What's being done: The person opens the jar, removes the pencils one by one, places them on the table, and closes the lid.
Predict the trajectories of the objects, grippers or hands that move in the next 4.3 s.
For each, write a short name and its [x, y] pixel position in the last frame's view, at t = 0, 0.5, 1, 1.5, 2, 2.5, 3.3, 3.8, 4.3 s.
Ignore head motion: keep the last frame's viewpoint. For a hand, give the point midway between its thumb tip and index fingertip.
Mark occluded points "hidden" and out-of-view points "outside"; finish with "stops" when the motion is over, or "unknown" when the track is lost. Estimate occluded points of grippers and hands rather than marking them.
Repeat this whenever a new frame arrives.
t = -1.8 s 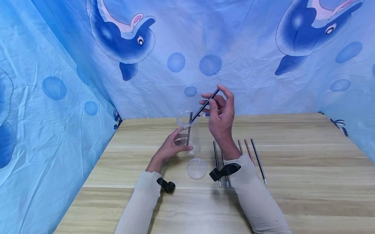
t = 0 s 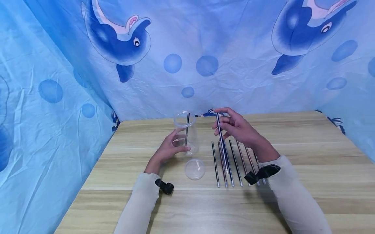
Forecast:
dark blue striped pencil: [222, 144] [242, 147] [262, 146] [265, 151] [266, 153] [265, 156] [263, 160] stops
right hand: [214, 116] [233, 122] [255, 123] [256, 129] [258, 133] [257, 136] [254, 140] stops

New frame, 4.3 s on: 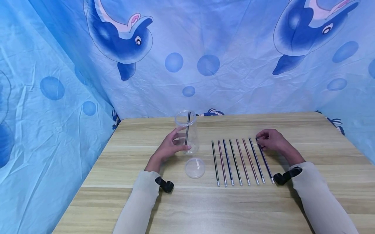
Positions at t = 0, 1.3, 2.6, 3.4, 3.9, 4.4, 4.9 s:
right hand: [256, 140] [243, 123] [193, 116] [187, 112] [179, 117] [181, 118] [183, 113]

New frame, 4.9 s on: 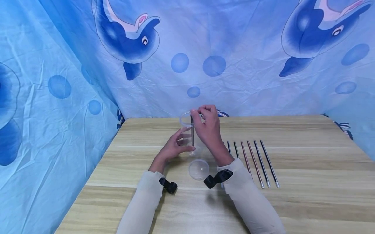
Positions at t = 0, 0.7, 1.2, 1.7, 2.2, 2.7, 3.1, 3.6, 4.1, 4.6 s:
dark blue striped pencil: [193, 133] [194, 120] [194, 119] [195, 118] [201, 110] [210, 105] [218, 102] [220, 112] [229, 129] [247, 137]
right hand: [189, 114] [195, 106] [196, 103] [199, 101] [207, 95] [221, 89] [233, 86] [232, 92] [231, 106] [242, 112]

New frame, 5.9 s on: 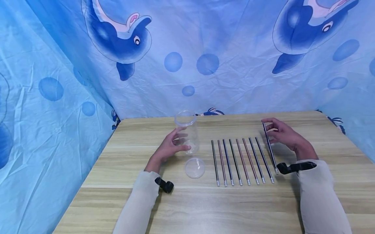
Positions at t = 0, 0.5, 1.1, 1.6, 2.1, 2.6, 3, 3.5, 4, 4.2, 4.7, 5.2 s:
dark blue striped pencil: [270, 148] [271, 153] [273, 159] stops
right hand: [263, 127] [262, 133] [262, 139] [261, 139] [260, 140] [260, 140] [260, 140] [261, 136] [243, 125] [231, 125] [198, 147] [182, 177]

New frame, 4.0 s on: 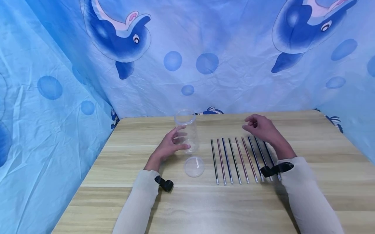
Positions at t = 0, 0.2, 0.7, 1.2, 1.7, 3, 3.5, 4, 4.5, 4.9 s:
clear round plastic lid: [195, 166] [195, 166] [195, 166] [195, 166] [193, 167] [194, 126] [186, 116] stops
right hand: [243, 124] [230, 124] [198, 146] [182, 176] [186, 175] [189, 128] [183, 117] [182, 117] stops

